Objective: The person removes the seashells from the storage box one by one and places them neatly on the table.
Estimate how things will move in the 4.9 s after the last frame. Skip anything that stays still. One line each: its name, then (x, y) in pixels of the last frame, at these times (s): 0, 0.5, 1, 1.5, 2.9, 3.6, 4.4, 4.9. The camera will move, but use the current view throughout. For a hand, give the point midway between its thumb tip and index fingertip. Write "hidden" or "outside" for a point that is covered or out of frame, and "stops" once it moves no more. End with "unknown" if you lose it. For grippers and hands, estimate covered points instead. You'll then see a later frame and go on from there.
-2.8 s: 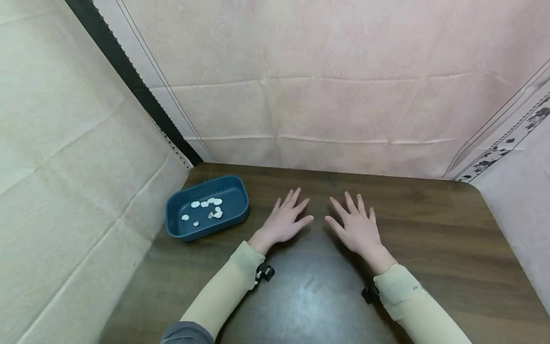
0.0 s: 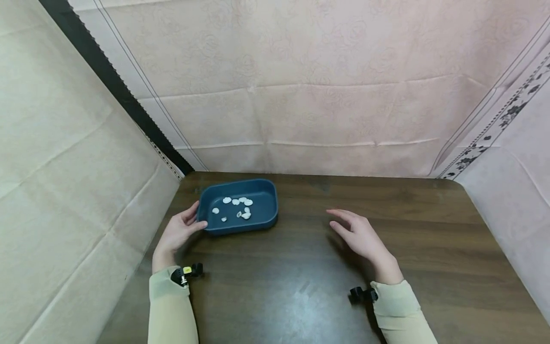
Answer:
blue plastic storage box: (238, 206) (254, 208) (257, 209) stops
white seashell: (248, 203) (264, 204) (267, 205) (267, 204) (266, 206) (265, 205) (264, 200) (278, 195)
white seashell: (246, 216) (260, 219) (264, 218) stops
white seashell: (227, 200) (244, 199) (247, 198) stops
left hand: (202, 211) (218, 209) stops
right hand: (326, 217) (322, 217) (296, 210) (272, 199) (264, 206) (263, 205) (262, 202) (276, 197)

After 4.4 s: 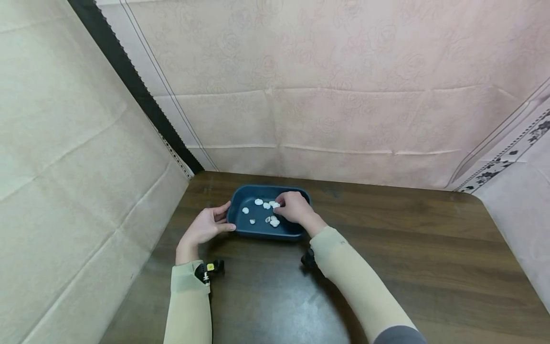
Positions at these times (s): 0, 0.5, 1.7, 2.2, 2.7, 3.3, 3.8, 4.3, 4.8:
white seashell: (276, 204) (292, 201) (332, 222) (332, 225) (326, 224) stops
right hand: (273, 206) (289, 201) (329, 223) (329, 226) (323, 226) stops

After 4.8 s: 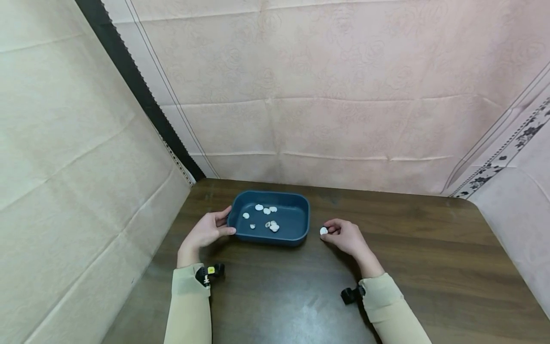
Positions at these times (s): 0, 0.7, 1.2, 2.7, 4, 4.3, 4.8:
right hand: (321, 232) (321, 220) (287, 211) (271, 227) (271, 224) stops

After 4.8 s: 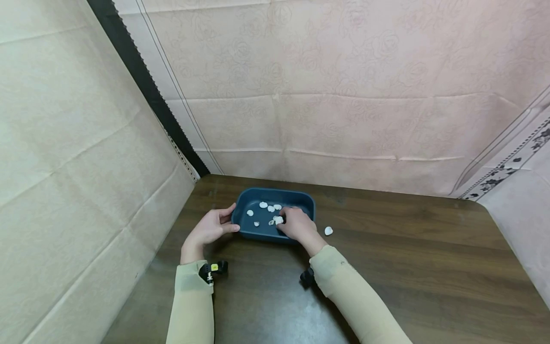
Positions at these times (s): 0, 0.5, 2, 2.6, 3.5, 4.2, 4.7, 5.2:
white seashell: (279, 220) (279, 220) (280, 218) (279, 214) (290, 202) (318, 206) (334, 215) (336, 223)
right hand: (276, 220) (276, 221) (277, 218) (276, 215) (288, 203) (316, 207) (332, 215) (334, 224)

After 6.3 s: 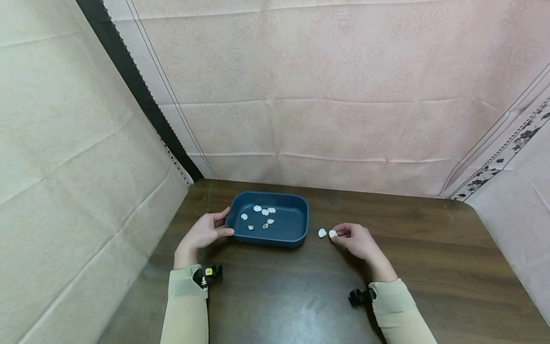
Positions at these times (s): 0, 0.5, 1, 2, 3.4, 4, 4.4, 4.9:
right hand: (331, 236) (330, 236) (330, 236) (329, 235) (328, 235) (330, 234) (331, 227) (298, 210)

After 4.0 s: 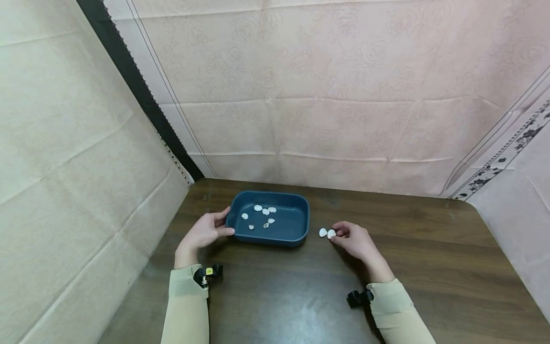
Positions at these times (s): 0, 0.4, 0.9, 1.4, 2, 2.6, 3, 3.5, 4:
right hand: (331, 234) (331, 227) (298, 210) (270, 214) (262, 210) (253, 208) (253, 210) stops

